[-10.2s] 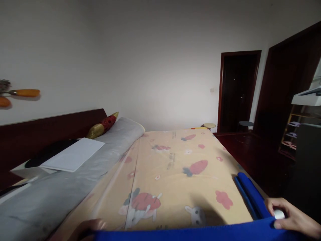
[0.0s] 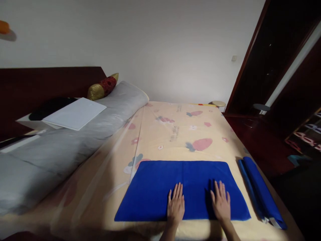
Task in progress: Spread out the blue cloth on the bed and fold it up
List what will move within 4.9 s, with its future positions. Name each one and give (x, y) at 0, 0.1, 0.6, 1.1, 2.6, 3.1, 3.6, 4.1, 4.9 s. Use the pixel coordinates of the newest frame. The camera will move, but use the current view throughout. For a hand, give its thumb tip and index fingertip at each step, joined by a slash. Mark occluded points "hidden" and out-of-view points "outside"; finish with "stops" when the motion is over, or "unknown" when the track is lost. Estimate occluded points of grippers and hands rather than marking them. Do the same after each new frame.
left hand: (181, 197)/(183, 185) (182, 197)/(183, 185) (184, 197)/(183, 186) (143, 199)/(144, 188) (185, 175)/(188, 166) (186, 168)/(187, 160) (148, 167)/(145, 160) stops
right hand: (210, 194)/(215, 183) (198, 193)/(201, 182) (185, 197)/(185, 185) (185, 197)/(185, 186) (217, 172)/(220, 164) (217, 173)/(220, 165) (217, 174)/(220, 165) (210, 170)/(213, 163) (219, 171)/(221, 163)

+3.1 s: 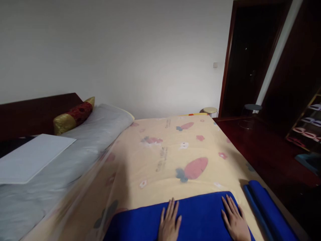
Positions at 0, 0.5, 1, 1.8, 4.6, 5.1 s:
blue cloth: (183, 221) (183, 221) (183, 221) (183, 221) (181, 219) (179, 210)
left hand: (178, 216)/(178, 202) (122, 227)/(121, 213) (123, 228)/(121, 214) (123, 227)/(121, 214) (173, 205)/(176, 201) (170, 206)/(173, 202)
right hand: (222, 213)/(223, 198) (223, 214)/(223, 198) (211, 212)/(214, 198) (224, 208)/(225, 194) unknown

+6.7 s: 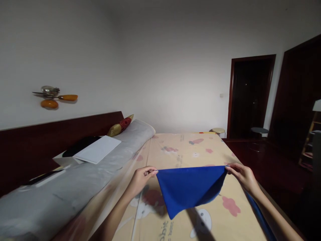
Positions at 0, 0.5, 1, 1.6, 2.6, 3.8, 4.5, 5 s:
blue cloth: (191, 187) (193, 206) (193, 178) (195, 213) (197, 218) (198, 219) (196, 211) (196, 211)
left hand: (158, 172)/(157, 174) (161, 180)/(160, 183) (163, 186)/(164, 188) outside (173, 239)/(171, 235) outside/(173, 239) outside/(181, 227) unknown
right hand: (227, 168)/(226, 169) (220, 170)/(221, 176) (223, 174)/(223, 178) outside outside outside outside/(219, 229) (192, 229)/(191, 216)

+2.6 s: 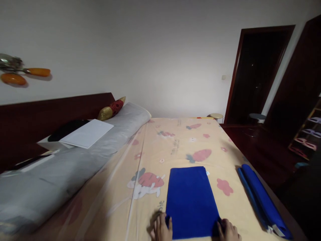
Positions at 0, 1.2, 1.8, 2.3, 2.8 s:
left hand: (168, 217)/(166, 213) (166, 226)/(168, 217) (179, 221)/(176, 207) unknown
right hand: (218, 221)/(220, 221) (220, 223)/(219, 217) (206, 221)/(212, 207) (187, 209)/(185, 197) (200, 202)/(199, 191)

